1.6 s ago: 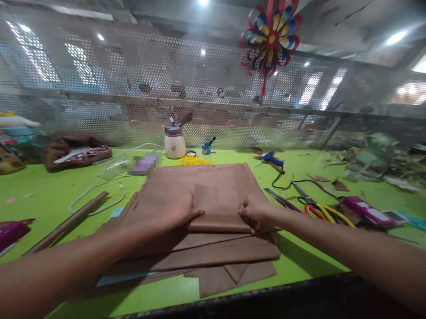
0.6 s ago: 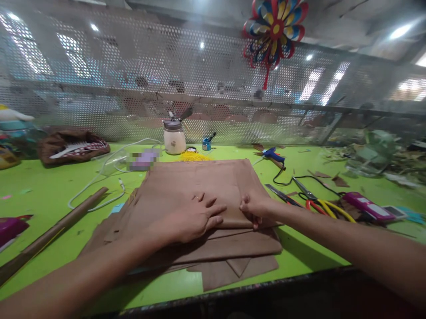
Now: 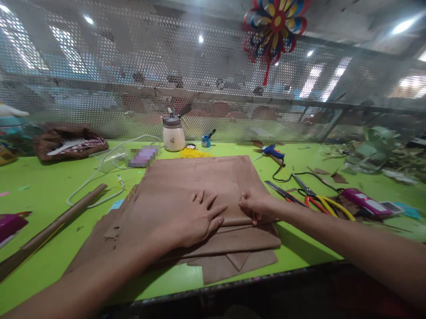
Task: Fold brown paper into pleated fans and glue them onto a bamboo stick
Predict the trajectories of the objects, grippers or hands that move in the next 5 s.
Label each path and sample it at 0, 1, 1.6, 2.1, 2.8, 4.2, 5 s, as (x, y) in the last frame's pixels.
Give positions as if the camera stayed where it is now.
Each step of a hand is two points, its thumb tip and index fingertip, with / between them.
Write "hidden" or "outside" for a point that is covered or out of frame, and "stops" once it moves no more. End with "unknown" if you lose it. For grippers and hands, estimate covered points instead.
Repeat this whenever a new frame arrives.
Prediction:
orange and black utility knife: (292, 198) (292, 198) (292, 198) (292, 198) (296, 205) (274, 211) (290, 242)
left hand: (223, 221)/(227, 206) (217, 224)/(223, 203) (203, 225)/(214, 207) (214, 214)/(206, 212) (221, 207)/(219, 192) (222, 206)/(225, 194) (226, 206)/(227, 195)
right hand: (239, 207)/(243, 214) (233, 261)/(220, 224) (256, 260)/(242, 225) (253, 243)/(243, 226) (294, 200)/(296, 202) (282, 212)/(269, 210) (296, 240)/(277, 226)

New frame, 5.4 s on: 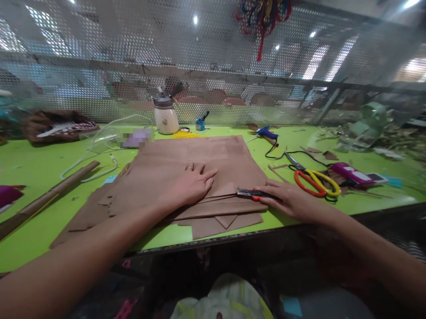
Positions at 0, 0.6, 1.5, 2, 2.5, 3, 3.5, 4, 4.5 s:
orange and black utility knife: (256, 194) (250, 200) (243, 198) (240, 202) (231, 199) (225, 202) (216, 204) (206, 206) (205, 232)
left hand: (213, 180)/(217, 171) (214, 180)/(217, 171) (214, 180)/(216, 173) (212, 181)/(216, 174) (212, 182)/(217, 174) (211, 181)/(216, 175) (207, 181)/(213, 180) (210, 182)/(216, 176) (211, 181)/(216, 175)
right hand: (265, 201)/(252, 192) (260, 207)/(248, 197) (250, 205)/(246, 199) (253, 210)/(243, 202) (239, 205)/(243, 205) (233, 208)/(233, 206) (225, 212)/(223, 205) (217, 213)/(223, 212) (229, 238)/(223, 230)

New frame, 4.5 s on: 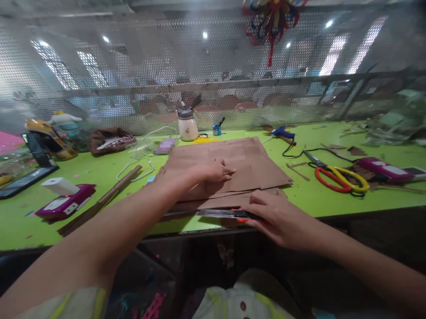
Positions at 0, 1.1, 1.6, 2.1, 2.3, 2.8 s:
folded brown paper sheet: (230, 174) (230, 178) (263, 143) (305, 175) (299, 172) (305, 172)
orange and black utility knife: (233, 214) hidden (268, 152) stops
left hand: (232, 178)/(236, 173) (223, 170)/(219, 168) (234, 189)/(230, 177) (234, 222)/(247, 190) (229, 219)/(253, 189) (265, 224)/(254, 197)
right hand: (254, 220)/(247, 215) (235, 167)/(238, 162) (284, 138)/(288, 138) (332, 188)/(334, 185) (328, 190)/(329, 188) (331, 191)/(331, 191)

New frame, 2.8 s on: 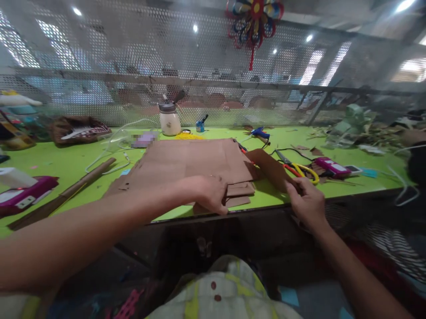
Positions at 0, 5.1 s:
folded brown paper sheet: (270, 168) (205, 173)
left hand: (231, 214)/(226, 190) (188, 151)/(191, 155)
right hand: (287, 184)/(287, 184) (217, 154)/(212, 153)

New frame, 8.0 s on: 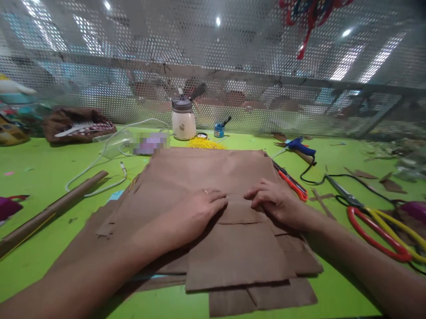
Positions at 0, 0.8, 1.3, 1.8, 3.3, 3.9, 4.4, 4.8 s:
folded brown paper sheet: (237, 237) (235, 239) (235, 240) (235, 236) (233, 232) (221, 195) (223, 178) (224, 197)
left hand: (220, 210)/(232, 205) (220, 212)/(234, 204) (220, 211)/(234, 203) (217, 211)/(230, 205) (207, 186)/(203, 183) (204, 182)/(194, 181) (210, 195)/(202, 189) (238, 287)/(232, 294)
right hand: (258, 201)/(254, 212) (240, 216)/(227, 201) (242, 219)/(228, 201) (263, 219)/(251, 202) (264, 220)/(252, 204) (297, 197)/(285, 191) (242, 214)/(233, 217) (252, 208)/(263, 214)

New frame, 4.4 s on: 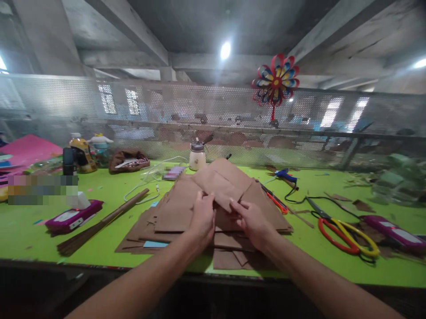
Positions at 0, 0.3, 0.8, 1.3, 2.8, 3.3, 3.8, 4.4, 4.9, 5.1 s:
folded brown paper sheet: (223, 184) (225, 200) (232, 210) (231, 214) (240, 215) (232, 214) stops
orange and black utility knife: (275, 200) (275, 200) (275, 200) (275, 200) (275, 200) (273, 195) (280, 183) (280, 228) (281, 233) (281, 235)
left hand: (216, 194)/(213, 191) (228, 228)/(226, 238) (225, 213)/(226, 210) (225, 215)/(226, 198) (238, 217)/(243, 214) (235, 211)/(235, 207) (235, 215)/(235, 211) (239, 215)/(245, 215) stops
right hand: (231, 200)/(229, 207) (241, 206)/(249, 211) (257, 212)/(261, 216) (256, 202)/(253, 199) (252, 212)/(244, 202) (269, 190)/(271, 190) (280, 190)/(278, 185) (290, 232)/(276, 227) (293, 241)/(280, 235) (295, 242)/(281, 234)

